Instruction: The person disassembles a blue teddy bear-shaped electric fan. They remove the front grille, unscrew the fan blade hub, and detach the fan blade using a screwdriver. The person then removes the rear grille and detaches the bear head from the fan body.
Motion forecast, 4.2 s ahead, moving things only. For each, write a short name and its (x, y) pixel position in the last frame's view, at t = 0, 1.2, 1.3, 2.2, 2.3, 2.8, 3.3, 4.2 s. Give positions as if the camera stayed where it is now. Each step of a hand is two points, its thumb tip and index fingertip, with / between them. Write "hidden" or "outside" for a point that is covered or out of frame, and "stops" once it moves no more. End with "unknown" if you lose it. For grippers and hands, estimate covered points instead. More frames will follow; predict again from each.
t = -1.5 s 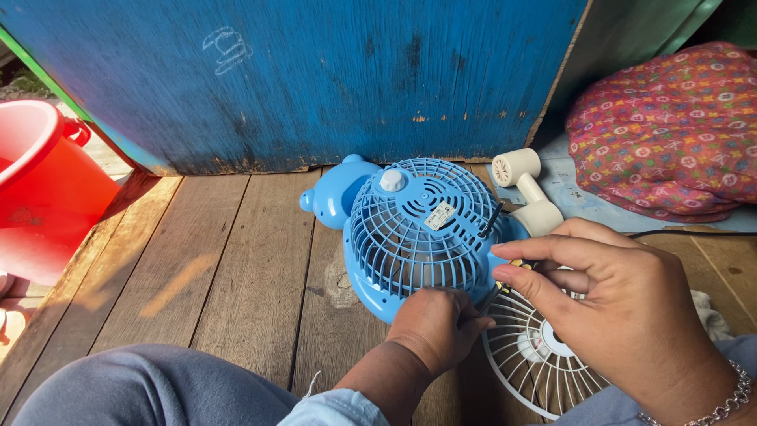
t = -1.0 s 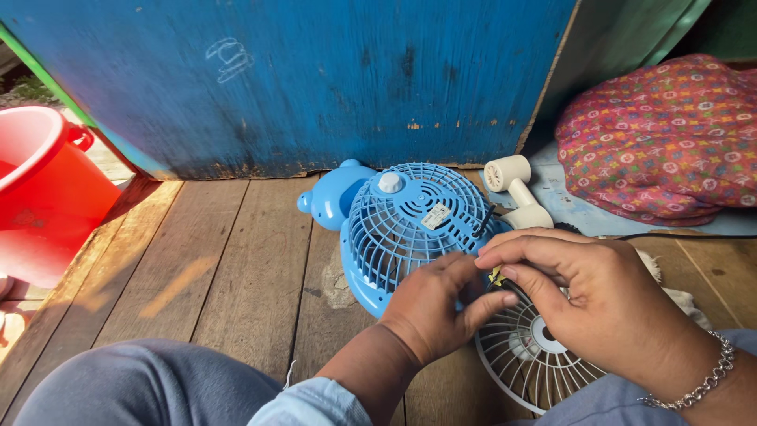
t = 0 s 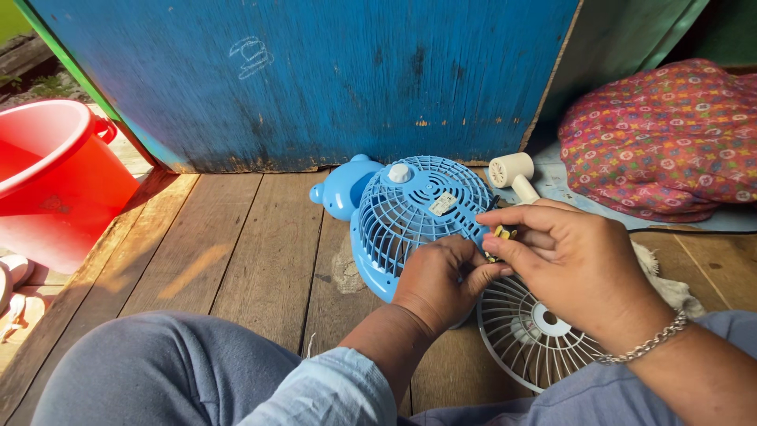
yellow and black screwdriver: (498, 239) (485, 234) (486, 234) (502, 242) (504, 242) (515, 207) (473, 221) (467, 243)
left hand: (506, 273)/(482, 267) (486, 265)/(470, 259) (485, 266)/(470, 260) (427, 266)/(391, 287) (426, 264)/(370, 274) (410, 281)/(416, 282) (425, 291)/(422, 292) (434, 299)/(433, 303)
right hand: (492, 247)/(483, 226) (486, 243)/(469, 215) (472, 245)/(468, 211) (507, 249)/(492, 241) (508, 251)/(492, 236) (504, 208)/(514, 182) (459, 227)/(469, 212) (456, 248)/(465, 232)

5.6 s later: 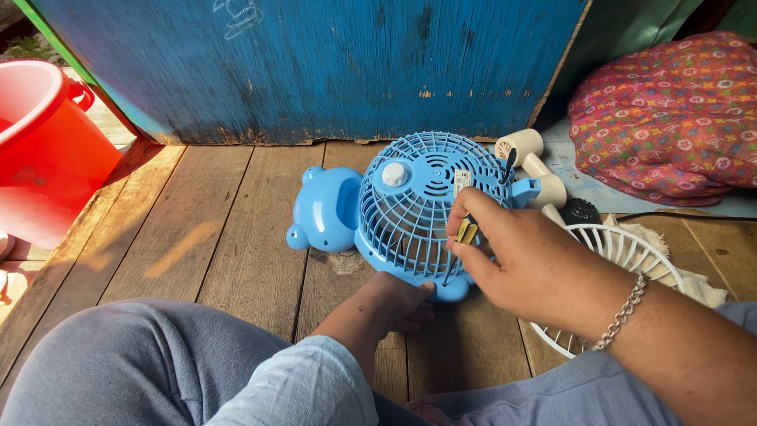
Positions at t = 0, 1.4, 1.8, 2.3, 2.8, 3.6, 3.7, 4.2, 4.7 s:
yellow and black screwdriver: (461, 239) (454, 249) (450, 252) (452, 259) (450, 246) (448, 260) (448, 265) (444, 258) (466, 232)
left hand: (432, 286)/(430, 297) (450, 277)/(444, 269) (455, 286)/(440, 275) (447, 283)/(440, 278) (450, 284)/(447, 267) (452, 284)/(442, 276) (453, 287)/(434, 281) (453, 299)/(434, 277) (382, 248)/(387, 254)
right hand: (452, 250)/(460, 232) (432, 267)/(457, 234) (448, 267)/(446, 240) (457, 271)/(422, 249) (457, 258)/(447, 229) (456, 269)/(438, 250) (454, 273)/(430, 253) (447, 266)/(437, 243) (481, 234)/(455, 210)

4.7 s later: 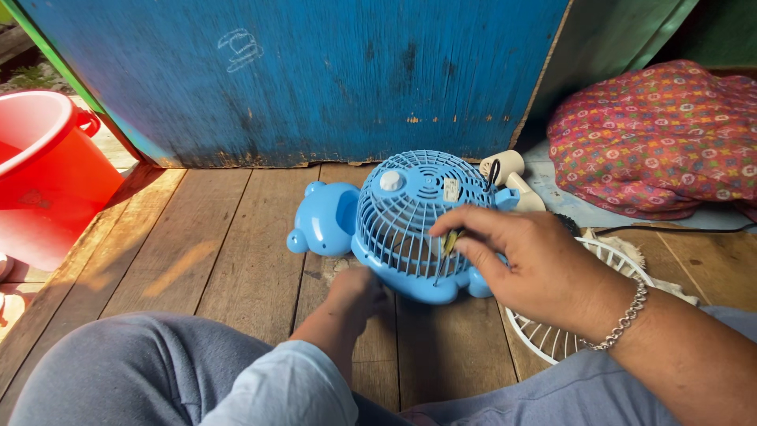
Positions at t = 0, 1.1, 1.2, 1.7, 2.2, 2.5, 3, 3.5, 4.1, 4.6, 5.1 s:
blue teddy bear-shaped fan: (416, 222) (418, 218) (411, 210) (375, 199) (401, 188) (400, 188) (398, 188) (397, 187) (397, 184) (401, 179) (406, 177)
yellow and black screwdriver: (447, 246) (482, 244) (486, 254) (480, 290) (464, 333) (455, 312) (465, 308) (480, 313) (475, 315) (485, 298) (505, 275)
left hand: (376, 264)/(382, 271) (355, 213)/(355, 216) (345, 209)/(343, 208) (307, 206)/(285, 207) (331, 186)/(308, 182) (333, 187)/(310, 184) (334, 186)/(313, 183) (334, 184)/(316, 181) (335, 180)/(317, 177) (346, 164)/(324, 166) (349, 158)/(322, 163)
right hand: (460, 248)/(437, 226) (493, 243)/(475, 235) (496, 255)/(485, 250) (475, 289)/(496, 322) (457, 325)/(446, 333) (456, 316)/(453, 316) (483, 331)/(469, 310) (470, 316)/(469, 304) (464, 318)/(471, 325) (487, 305)/(476, 290) (500, 279)/(496, 268)

